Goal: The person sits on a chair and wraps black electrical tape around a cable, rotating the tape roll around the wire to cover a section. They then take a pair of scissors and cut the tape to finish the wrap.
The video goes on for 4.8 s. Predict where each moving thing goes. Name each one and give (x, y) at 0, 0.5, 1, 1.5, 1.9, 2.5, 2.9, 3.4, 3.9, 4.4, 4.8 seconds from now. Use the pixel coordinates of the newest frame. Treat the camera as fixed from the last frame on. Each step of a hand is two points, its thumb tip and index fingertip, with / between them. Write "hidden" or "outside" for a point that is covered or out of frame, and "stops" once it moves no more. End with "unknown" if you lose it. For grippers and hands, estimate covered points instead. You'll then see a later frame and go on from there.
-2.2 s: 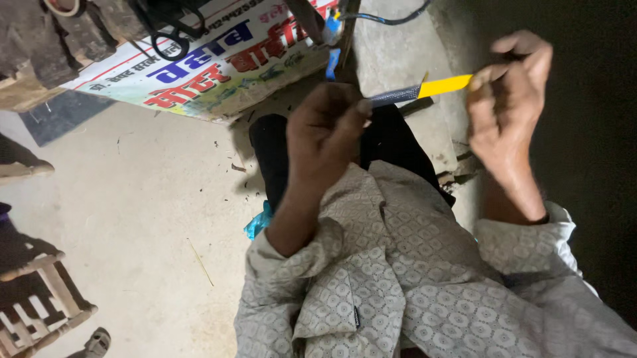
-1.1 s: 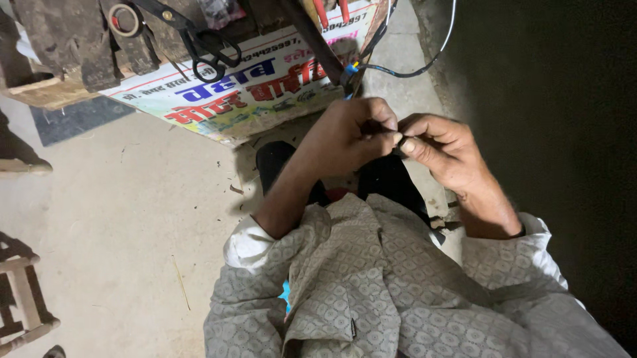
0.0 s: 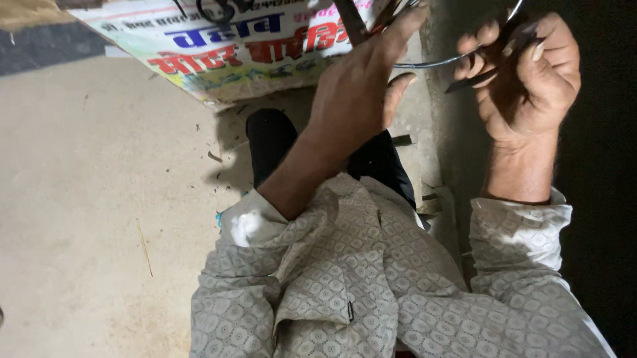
black tape strip: (490, 73) (400, 83) (384, 83) (382, 91) (394, 137) (405, 89) (399, 98) (393, 108) (406, 119) (401, 85) (402, 103)
black and white cable: (443, 63) (412, 77) (402, 78) (399, 81) (413, 90) (416, 98) (416, 93) (411, 94) (408, 97) (406, 91) (411, 89)
left hand: (415, 77)/(410, 20) (380, 92)/(386, 50) (374, 89)/(379, 70) (372, 92)/(374, 77) (388, 104)/(389, 91) (396, 117)/(405, 98) (396, 112)/(403, 87) (387, 117)/(401, 88) (388, 113)/(390, 96) (394, 114)/(402, 96) (397, 104)/(403, 86)
right hand: (535, 48)/(515, 51) (401, 87)/(403, 90) (385, 86)/(388, 84) (383, 98)/(381, 95) (396, 168)/(393, 167) (408, 82)/(409, 73) (449, 46)/(445, 57) (394, 119)/(397, 80) (416, 139)/(410, 137) (404, 81)/(405, 88) (444, 73)/(451, 71)

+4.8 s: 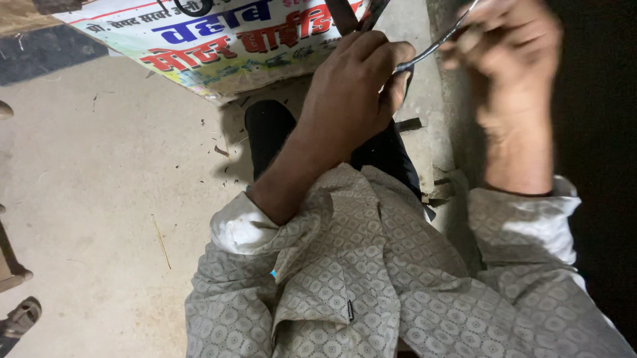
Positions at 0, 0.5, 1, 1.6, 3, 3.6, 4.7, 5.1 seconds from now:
black tape strip: (406, 74) (413, 71) (433, 44) (402, 60) hidden (425, 54) (430, 32) (433, 36)
black and white cable: (418, 58) (425, 55) (419, 58) (412, 48) (419, 32) (429, 31) (438, 22) (437, 15)
left hand: (401, 76)/(407, 52) (403, 81)/(410, 48) (401, 81)/(403, 64) (394, 67)/(396, 41) (396, 54)/(399, 26) (410, 59)/(405, 28) (416, 46)/(418, 17) (421, 45)/(418, 4)
right hand: (459, 26)/(468, 24) (414, 85)/(406, 85) (454, 51)/(451, 61) (454, 25)/(458, 5) outside (430, 74)/(420, 74) (451, 23)/outside (437, 56)/(427, 56)

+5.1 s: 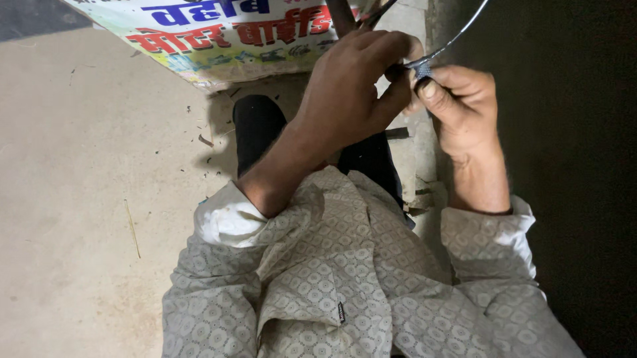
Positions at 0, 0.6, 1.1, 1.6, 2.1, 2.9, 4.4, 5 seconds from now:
black tape strip: (422, 72) (426, 27) (424, 59) (428, 72) (436, 9) (423, 54) (439, 41) (443, 48)
black and white cable: (428, 58) (430, 47) (430, 48) (429, 53) (439, 32) (433, 43) (435, 31) (437, 27)
left hand: (411, 82)/(411, 46) (407, 69)/(406, 59) (402, 65)/(409, 42) (408, 81)/(409, 46) (417, 62)/(416, 42) (411, 70)/(417, 39) (425, 56)/(425, 19) (421, 50)/(418, 21)
right hand: (425, 91)/(416, 89) (447, 29)/(444, 37) (455, 46)/(464, 20) (432, 93)/(421, 91) (459, 3)/(458, 19) (423, 64)/(415, 61) (466, 63)/(435, 64) (467, 73)/(459, 76)

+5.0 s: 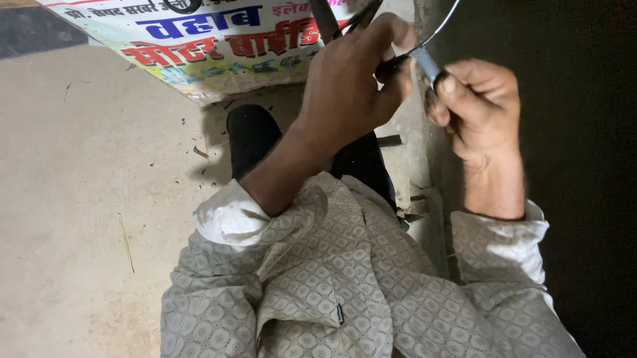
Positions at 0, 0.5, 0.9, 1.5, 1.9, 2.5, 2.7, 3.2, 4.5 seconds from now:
black tape strip: (426, 64) outside (413, 58) (419, 64) (402, 7) (413, 28) (418, 30) (371, 32) (419, 34)
black and white cable: (418, 48) (422, 15) (408, 44) (400, 49) (412, 20) (407, 16) (405, 16) (391, 18) (408, 3)
left hand: (406, 67)/(402, 43) (403, 63)/(406, 26) (392, 65)/(398, 42) (391, 63)/(389, 43) (396, 59)/(397, 26) (398, 36)/(399, 8) (394, 35)/(394, 6) (388, 33)/(378, 20) (399, 26)/outside
right hand: (447, 84)/(441, 86) outside (443, 22)/(440, 17) (446, 77)/(441, 86) outside (417, 35)/(407, 22) (431, 44)/(423, 56) outside outside

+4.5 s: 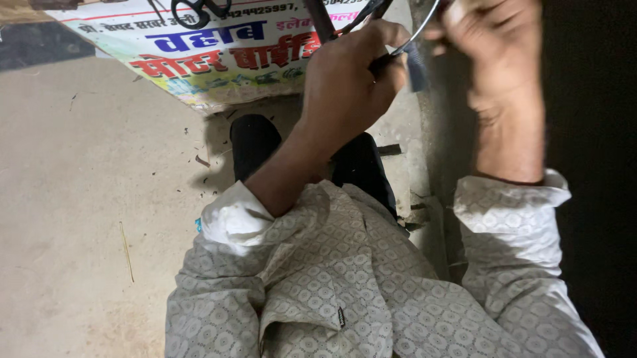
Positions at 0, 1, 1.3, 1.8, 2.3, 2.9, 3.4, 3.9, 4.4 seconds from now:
black tape strip: (416, 70) (411, 6) (421, 43) (426, 38) (422, 40) (417, 43) (457, 40) (437, 33) (467, 27)
black and white cable: (406, 44) (419, 13) (420, 34) (426, 33) (418, 13) (432, 36) (448, 5) (449, 27) (449, 13)
left hand: (399, 62)/(401, 37) (407, 46)/(408, 17) (414, 53)/(412, 26) (414, 55)/(404, 40) (421, 54)/(421, 18) (410, 50)/(412, 31) (447, 43)/(441, 5) (419, 50)/(411, 26) (451, 42)/(449, 21)
right hand: outside/(439, 2) outside (443, 40)/(425, 34) (467, 30)/(464, 39) (459, 2)/outside (472, 28)/(455, 11) (489, 3)/outside (501, 9)/outside (481, 4)/outside

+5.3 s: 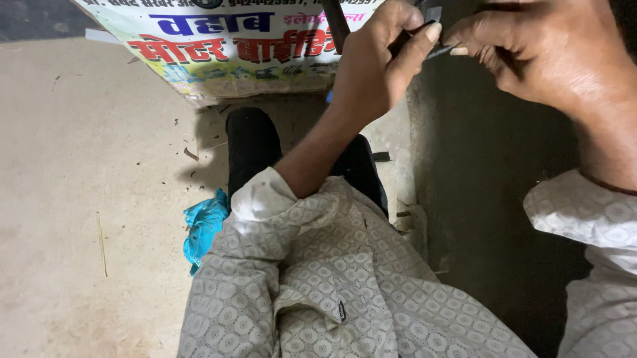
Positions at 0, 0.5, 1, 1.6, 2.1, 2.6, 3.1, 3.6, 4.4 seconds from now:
black tape strip: (432, 20) (452, 59) (444, 55) (433, 29) (452, 51) (450, 44) (449, 42) (434, 32) (475, 35)
black and white cable: (441, 51) (450, 56) (448, 51) (445, 47) (448, 51) (445, 45) (447, 37) (436, 38) (476, 35)
left hand: (431, 36)/(417, 26) (440, 65)/(439, 40) (441, 83)/(437, 68) (435, 34)/(425, 5) (441, 57)/(439, 37) (432, 43)/(430, 29) (453, 73)/(445, 57) (424, 32)/(414, 27) (461, 23)/outside
right hand: (479, 49)/(459, 37) (477, 49)/(475, 46) (489, 40)/(484, 41) (471, 51)/(469, 37) (480, 37)/(474, 37) (473, 25)/(475, 30) (473, 26)/(478, 23) (470, 31)/(470, 25) (505, 44)/(498, 27)

